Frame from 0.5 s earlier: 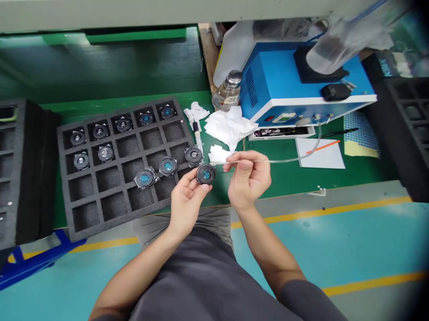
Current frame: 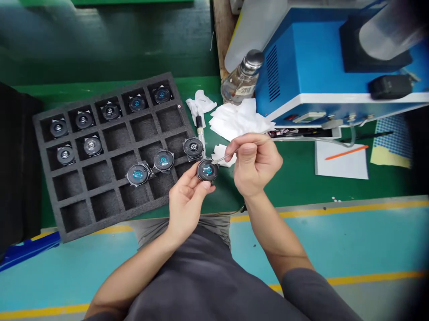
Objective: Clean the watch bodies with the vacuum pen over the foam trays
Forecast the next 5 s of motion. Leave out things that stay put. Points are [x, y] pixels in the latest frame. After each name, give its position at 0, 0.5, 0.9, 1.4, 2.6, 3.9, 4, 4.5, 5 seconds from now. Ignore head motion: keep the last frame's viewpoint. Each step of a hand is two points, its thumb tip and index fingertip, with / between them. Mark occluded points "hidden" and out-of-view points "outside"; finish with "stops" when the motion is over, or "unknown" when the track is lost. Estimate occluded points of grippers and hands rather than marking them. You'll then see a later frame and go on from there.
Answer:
right hand: [246, 146]/[233, 145] [239, 143]/[229, 147] [239, 143]/[228, 147] [239, 143]/[228, 148] [233, 144]/[226, 145] [229, 141]/[221, 143] [229, 141]/[221, 143] [230, 143]/[221, 144] [231, 145]/[222, 145]

